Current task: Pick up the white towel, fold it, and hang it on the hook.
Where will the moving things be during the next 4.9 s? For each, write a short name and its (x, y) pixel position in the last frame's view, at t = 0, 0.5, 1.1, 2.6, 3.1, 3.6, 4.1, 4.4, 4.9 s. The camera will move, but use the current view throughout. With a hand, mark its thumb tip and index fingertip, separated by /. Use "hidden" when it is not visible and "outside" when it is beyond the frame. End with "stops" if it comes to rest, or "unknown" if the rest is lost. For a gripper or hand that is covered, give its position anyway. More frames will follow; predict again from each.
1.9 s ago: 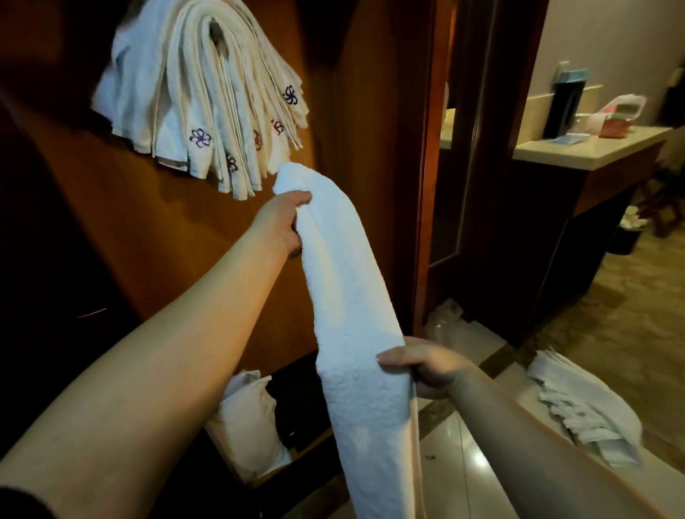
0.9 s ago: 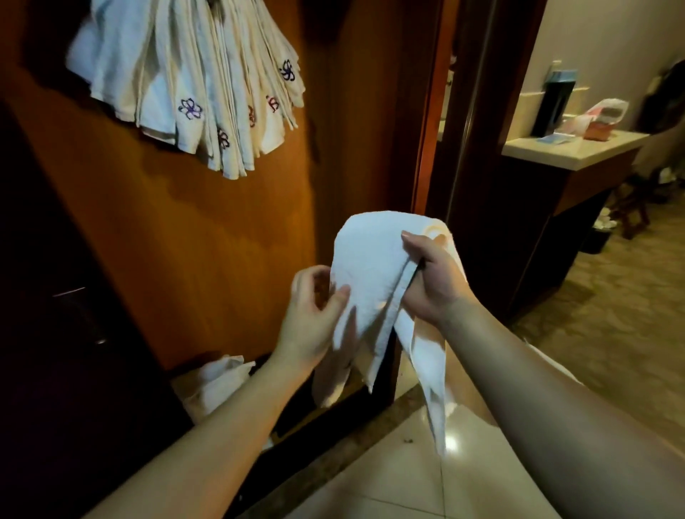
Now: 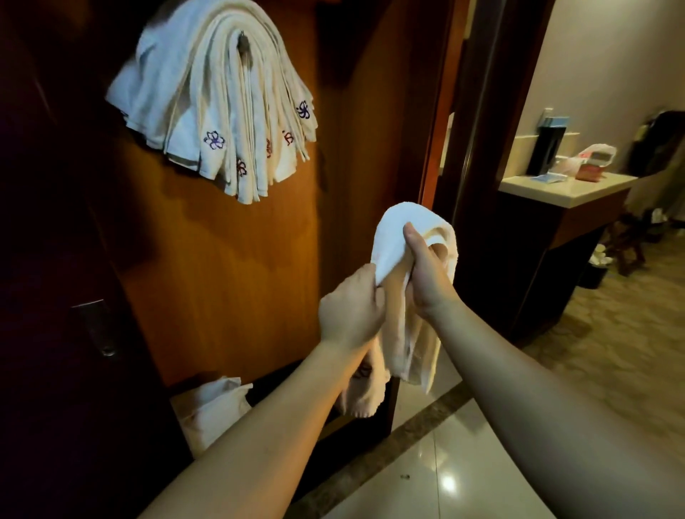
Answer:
white towel with red flower: (405, 217) (421, 212) (430, 221) (396, 256) (358, 220) (321, 164) (300, 139) (294, 120) (279, 37)
left hand: (380, 277)/(375, 276) (342, 336)/(335, 327) (303, 323)/(282, 306) (275, 354)/(265, 338) (294, 337)/(294, 330) (334, 249)/(365, 245) (251, 161)/(267, 159) (229, 116)/(250, 117) outside/(209, 29)
right hand: (401, 222)/(415, 234) (432, 210)/(431, 215) (454, 206)/(455, 210) (453, 234)/(435, 229) (384, 211)/(371, 208) (336, 173)/(344, 182) (352, 143)/(345, 159) (363, 134)/(353, 147) (337, 27)/(323, 58)

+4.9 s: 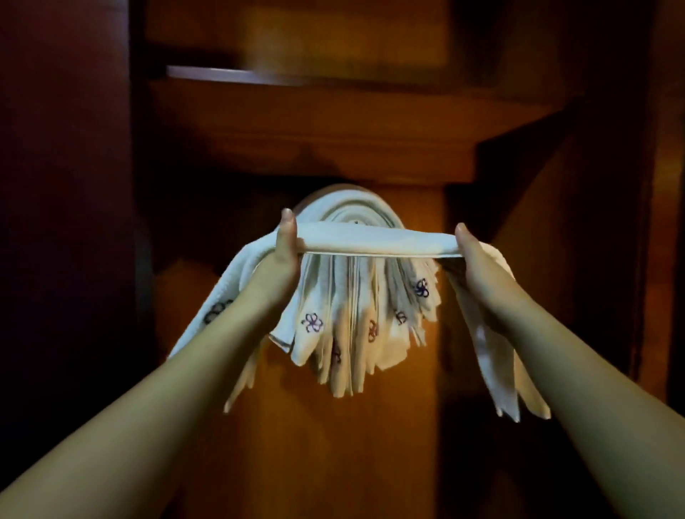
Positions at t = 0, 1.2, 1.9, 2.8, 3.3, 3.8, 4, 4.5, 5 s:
white towel with red flower: (375, 240) (348, 187) (350, 185) (255, 264) hidden hidden hidden hidden hidden
left hand: (290, 209)/(308, 231) (290, 194)/(290, 217) (252, 269)/(272, 290) (370, 491)/(370, 468) outside outside outside outside outside
right hand: (456, 222)/(439, 248) (398, 186)/(393, 198) (419, 273)/(422, 283) (445, 509)/(451, 482) outside unknown

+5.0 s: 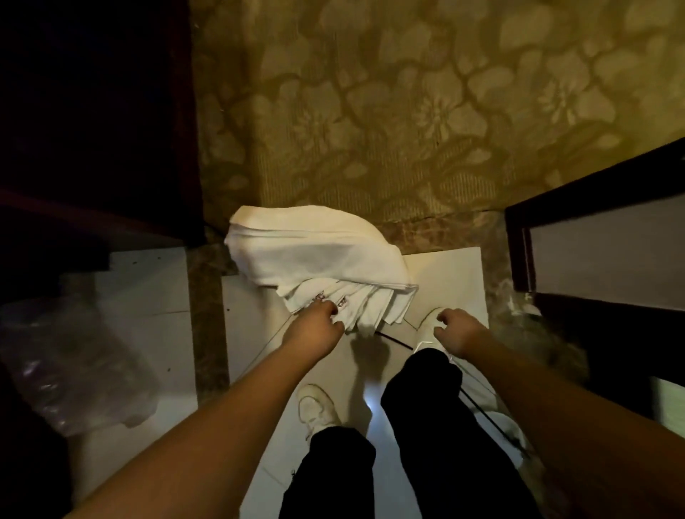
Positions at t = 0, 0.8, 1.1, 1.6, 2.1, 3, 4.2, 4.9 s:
white towel with dark purple flower: (321, 257) (328, 263) (329, 262) (325, 262) (329, 271) outside hidden hidden
left hand: (339, 322)/(335, 310) (372, 298)/(368, 283) (376, 309)/(373, 309) (366, 290)/(367, 290) (375, 301)/(379, 310) unknown
right hand: (433, 331)/(439, 322) (391, 290)/(394, 291) (386, 295)/(388, 304) (386, 302)/(398, 283) (373, 302)/(372, 311) unknown

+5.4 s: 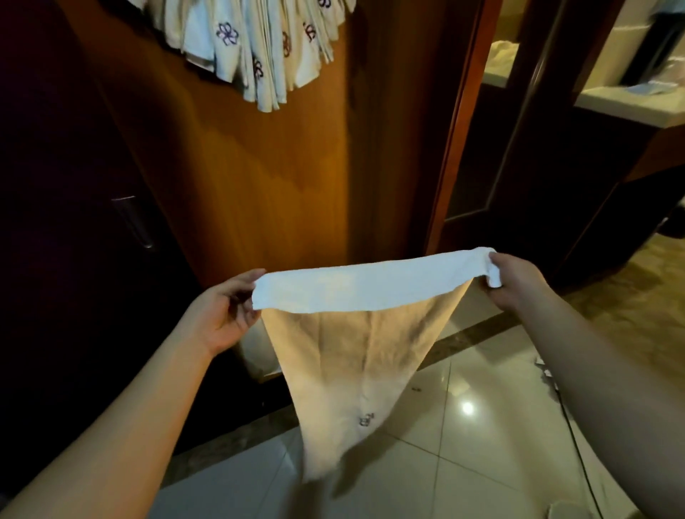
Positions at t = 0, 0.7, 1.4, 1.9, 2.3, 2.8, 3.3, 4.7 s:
white towel with dark purple flower: (359, 342) (342, 319) (341, 318) (337, 323) (337, 361) (343, 384) (374, 347) (364, 312)
left hand: (256, 291)/(265, 276) (248, 235)/(241, 239) (210, 204)/(224, 206) (246, 237)/(261, 244) (320, 260)/(337, 256) (315, 267)/(365, 266) (338, 274)/(339, 260) (274, 155)/(291, 160)
right hand: (487, 258)/(489, 255) (475, 240)/(467, 231) (481, 199)/(469, 206) (446, 254)/(437, 260) (355, 256)/(338, 256) (356, 276)/(356, 249) (399, 217)/(379, 214) (486, 113)/(457, 123)

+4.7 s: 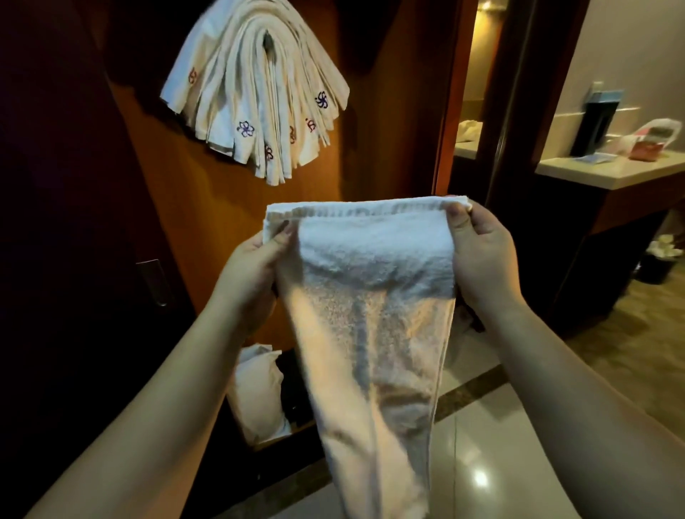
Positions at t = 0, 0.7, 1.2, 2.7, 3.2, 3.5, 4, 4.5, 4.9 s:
white towel with dark purple flower: (372, 348) (380, 370) (354, 383) hidden hidden hidden (377, 365) (366, 349) (372, 323)
left hand: (298, 225)/(311, 229) (327, 259)/(341, 254) (318, 277)/(327, 275) unknown
right hand: (453, 194)/(433, 201) (468, 282)/(416, 276) (420, 288)/(403, 290) unknown

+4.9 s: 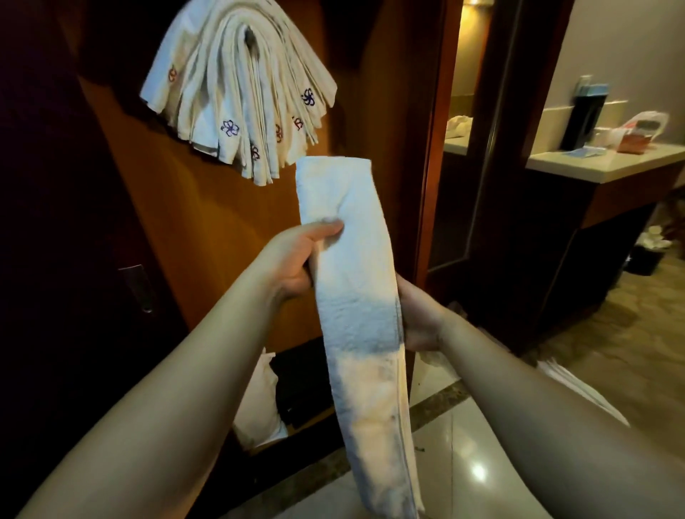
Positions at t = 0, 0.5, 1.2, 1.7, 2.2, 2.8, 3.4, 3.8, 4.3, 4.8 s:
white towel with dark purple flower: (361, 326) (362, 317) (363, 233) (336, 138) (363, 150) (307, 143) (281, 47) outside outside outside
left hand: (347, 232)/(345, 233) (345, 221)/(330, 222) (282, 223)/(304, 245) (354, 238)/(364, 238) (283, 187)/(322, 188) (215, 159)/(222, 160) (166, 10)/(218, 39) outside outside outside/(187, 10)
right hand: (380, 263)/(349, 286) (378, 320)/(358, 309) (373, 210)/(363, 211) (353, 104)/(347, 113) (411, 112)/(409, 121) (390, 128)/(394, 136) (369, 42)/(370, 51) outside outside outside/(282, 7)

